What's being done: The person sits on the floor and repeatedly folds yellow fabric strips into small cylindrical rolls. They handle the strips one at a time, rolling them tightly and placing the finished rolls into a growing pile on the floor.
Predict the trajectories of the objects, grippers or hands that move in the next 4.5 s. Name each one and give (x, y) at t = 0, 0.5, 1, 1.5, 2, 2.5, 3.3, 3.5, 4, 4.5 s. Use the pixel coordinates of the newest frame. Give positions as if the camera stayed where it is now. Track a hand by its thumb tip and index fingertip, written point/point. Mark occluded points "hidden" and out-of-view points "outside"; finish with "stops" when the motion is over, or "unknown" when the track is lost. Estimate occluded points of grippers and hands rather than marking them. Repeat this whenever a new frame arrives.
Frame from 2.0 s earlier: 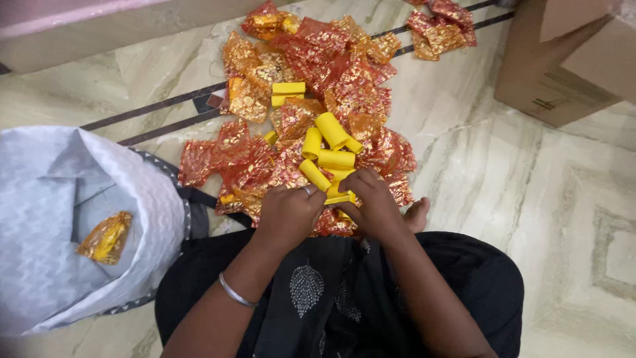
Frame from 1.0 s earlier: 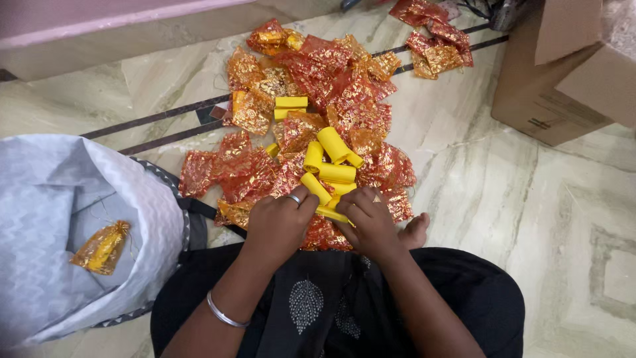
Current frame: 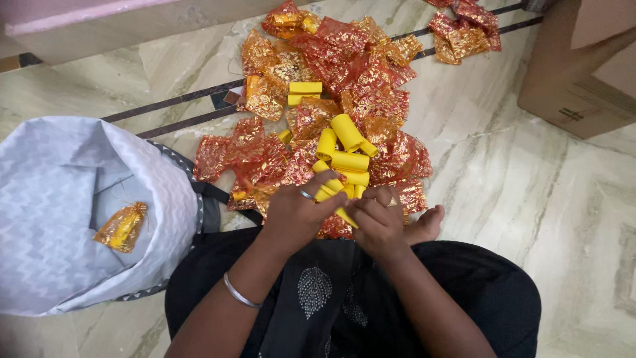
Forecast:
yellow accordion-folded strip: (343, 214) (339, 213) (335, 202) (333, 186) (341, 194) (340, 197) (338, 194) (333, 199) (325, 193) (355, 194)
left hand: (326, 203)/(338, 193) (325, 203)/(331, 194) (331, 205)/(334, 163) (337, 196)/(332, 177) (328, 194)/(333, 186) (329, 197)/(331, 190) (337, 200)/(335, 186) (337, 194)/(335, 188) (326, 181)/(314, 191) (362, 218)/(348, 175)
right hand: (351, 213)/(348, 206) (343, 210)/(342, 210) (341, 208)/(344, 200) (331, 208)/(342, 175) (341, 204)/(343, 185) (348, 205)/(344, 195) (346, 204)/(347, 196) (336, 207)/(340, 197) (327, 212)/(336, 217) (341, 207)/(350, 185)

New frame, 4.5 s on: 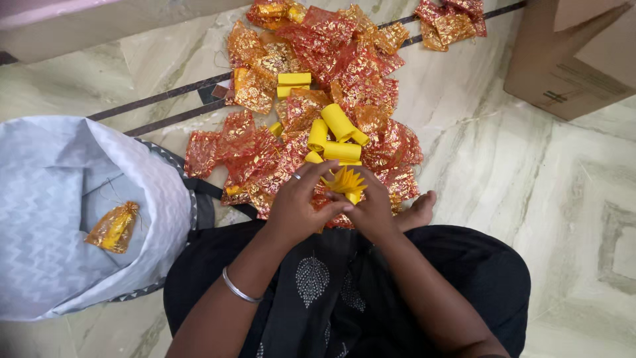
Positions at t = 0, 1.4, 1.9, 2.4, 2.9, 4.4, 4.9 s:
yellow accordion-folded strip: (344, 184) (336, 161) (327, 166) (346, 159) (333, 159) (329, 166) (321, 175)
orange and gold organza pouch: hidden (283, 211) (298, 223) (287, 221) (286, 215) (297, 219) (301, 220)
left hand: (351, 207)/(335, 165) (305, 175)/(296, 155) (329, 183)/(318, 147) (314, 186)/(312, 163) (312, 182)/(306, 160) (323, 190)/(320, 164) (328, 193)/(323, 166)
right hand: (330, 197)/(338, 175) (364, 176)/(371, 152) (339, 188)/(338, 168) (391, 156)/(389, 148) (377, 163)/(373, 142) (343, 182)/(344, 158) (329, 195)/(328, 172)

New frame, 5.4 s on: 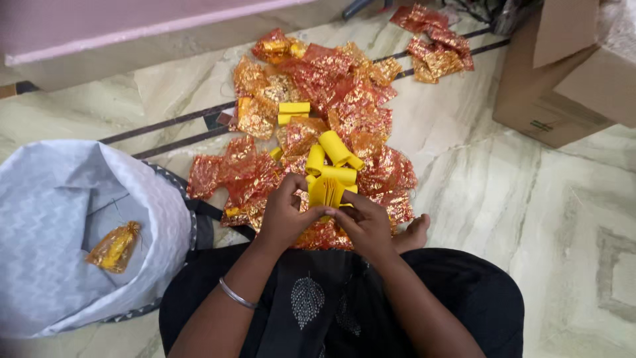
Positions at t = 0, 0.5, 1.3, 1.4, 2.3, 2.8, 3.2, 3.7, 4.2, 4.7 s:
yellow accordion-folded strip: (326, 194) (331, 195) (335, 201) (332, 202) (331, 241) (317, 239) (325, 224) (326, 228) (322, 236) (314, 238)
orange and gold organza pouch: (305, 239) (310, 241) (315, 249) (314, 247) (309, 217) (317, 217) (315, 209) (321, 213) (314, 213) (312, 196)
left hand: (325, 213)/(303, 197) (329, 207)/(324, 198) (338, 217)/(326, 200) (336, 216)/(327, 193) (299, 192)/(296, 170) (309, 202)/(316, 178) (296, 188)/(292, 178) (307, 215)/(316, 211) (300, 208)/(306, 206) (299, 202)/(300, 180)
right hand: (334, 214)/(334, 192) (329, 210)/(336, 192) (341, 214)/(338, 199) (340, 216)/(337, 203) (345, 235)/(330, 227) (332, 237)/(321, 228) (342, 224)/(335, 215) (341, 224)/(335, 215) (338, 231)/(327, 219) (333, 235)/(323, 225)

